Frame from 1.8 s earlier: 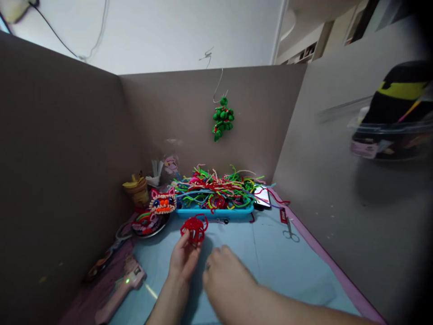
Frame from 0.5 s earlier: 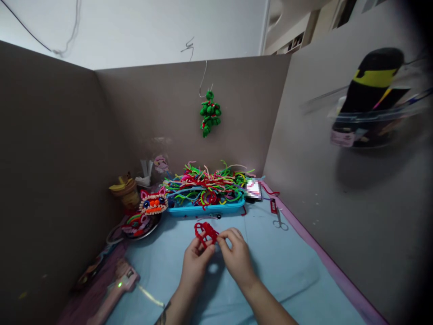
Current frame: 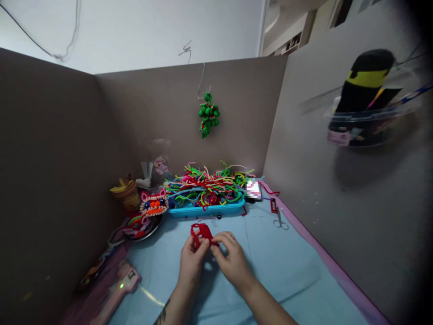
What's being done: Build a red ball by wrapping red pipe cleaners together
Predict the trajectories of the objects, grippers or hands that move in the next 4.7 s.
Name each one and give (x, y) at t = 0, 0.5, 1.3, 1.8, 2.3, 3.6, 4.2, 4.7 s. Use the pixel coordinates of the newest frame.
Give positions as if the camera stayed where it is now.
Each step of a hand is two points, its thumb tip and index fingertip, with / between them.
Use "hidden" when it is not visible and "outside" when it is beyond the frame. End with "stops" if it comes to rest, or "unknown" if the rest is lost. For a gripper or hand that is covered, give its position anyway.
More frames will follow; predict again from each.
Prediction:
red pipe cleaner ball: (202, 236) (216, 241) (215, 245) (215, 250) (216, 244) (197, 233) (205, 234) (203, 234)
left hand: (209, 239)/(206, 232) (215, 248)/(215, 234) (212, 245)/(212, 239) (209, 242)/(213, 238) (217, 252)/(218, 235) (198, 233)/(198, 226) (204, 238)/(205, 231) (203, 237)/(203, 230)
right hand: (214, 243)/(212, 245) (219, 238)/(216, 228) (215, 244)/(216, 232) (213, 253)/(211, 234) (220, 233)/(217, 232) (218, 237)/(216, 238) (217, 238)/(218, 236) (213, 243)/(212, 244)

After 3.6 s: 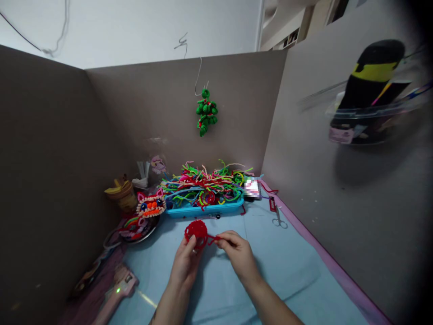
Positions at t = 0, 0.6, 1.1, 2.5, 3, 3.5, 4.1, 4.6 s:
red pipe cleaner ball: (196, 234) (204, 235) (202, 235) (206, 234) (210, 235) stops
left hand: (197, 234)/(196, 227) (203, 239)/(204, 231) (202, 238)/(202, 231) (213, 245)/(206, 232) (213, 245)/(199, 225) (211, 245)/(199, 226) (212, 245)/(196, 225) (212, 244)/(193, 226)
right hand: (218, 238)/(215, 239) (216, 239)/(217, 237) (213, 243)/(211, 245) (216, 244)/(213, 242) (219, 247)/(216, 251) (220, 242)/(216, 237) (221, 243)/(215, 245) (223, 243)/(216, 237)

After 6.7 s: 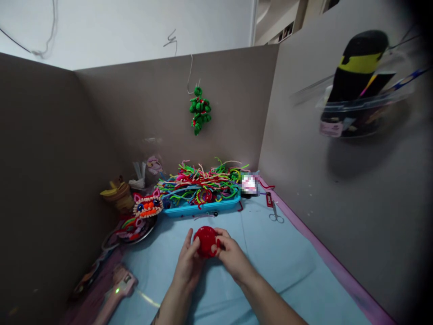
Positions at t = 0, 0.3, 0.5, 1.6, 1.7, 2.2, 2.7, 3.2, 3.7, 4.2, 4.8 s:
red pipe cleaner ball: (206, 241) (202, 238) (203, 238) (203, 237) (203, 238) (204, 244) (208, 242) (199, 240) (200, 241) (193, 234) (209, 230)
left hand: (200, 237)/(192, 228) (201, 236)/(186, 225) (201, 237)/(187, 225) (204, 238)/(188, 225) (202, 236)/(188, 225) (203, 239)/(188, 226) (208, 242)/(191, 225) (196, 233)/(184, 226) (200, 237)/(186, 227) (191, 237)/(180, 228) (199, 237)/(189, 226)
right hand: (207, 244)/(208, 248) (211, 241)/(211, 232) (211, 240)/(211, 233) (214, 241)/(216, 232) (217, 237)/(218, 237) (215, 247)/(213, 248) (211, 249)/(215, 233) (212, 255)/(206, 246) (211, 247)/(210, 252) (215, 239)/(217, 245) (215, 239)/(216, 237)

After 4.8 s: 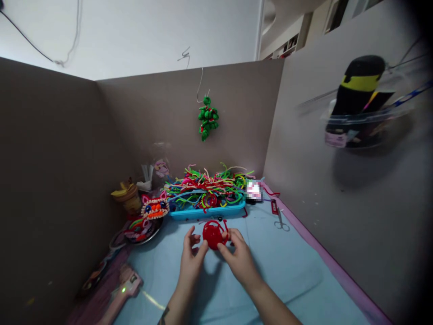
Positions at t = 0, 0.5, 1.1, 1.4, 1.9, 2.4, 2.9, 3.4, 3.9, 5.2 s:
red pipe cleaner ball: (214, 234) (207, 238) (214, 246) (214, 245) (214, 246) (216, 250) (219, 242) (225, 292) stops
left hand: (204, 240)/(194, 228) (208, 241)/(198, 227) (217, 249)/(206, 232) (216, 249)/(207, 232) (219, 254)/(210, 233) (218, 255)/(210, 232) (218, 257)/(205, 236) (227, 304)/(212, 268) (227, 310)/(228, 293) (223, 317)/(216, 296)

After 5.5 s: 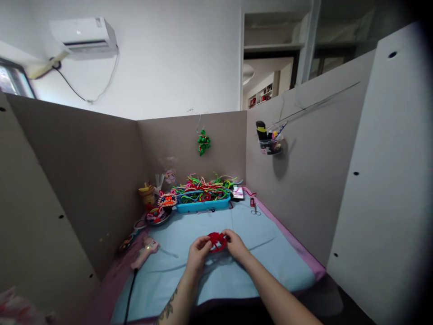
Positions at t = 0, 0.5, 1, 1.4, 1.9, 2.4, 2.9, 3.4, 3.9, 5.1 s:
red pipe cleaner ball: (216, 241) (215, 237) (213, 239) (214, 240) (210, 236) stops
right hand: (223, 242)/(220, 239) (225, 244)/(219, 231) (221, 237)/(216, 233) (222, 234)/(216, 236) (225, 232)/(218, 232) (221, 233)/(217, 232) (217, 240)/(216, 239) (214, 240)/(214, 244) (214, 243)/(214, 239) (217, 239)/(217, 238)

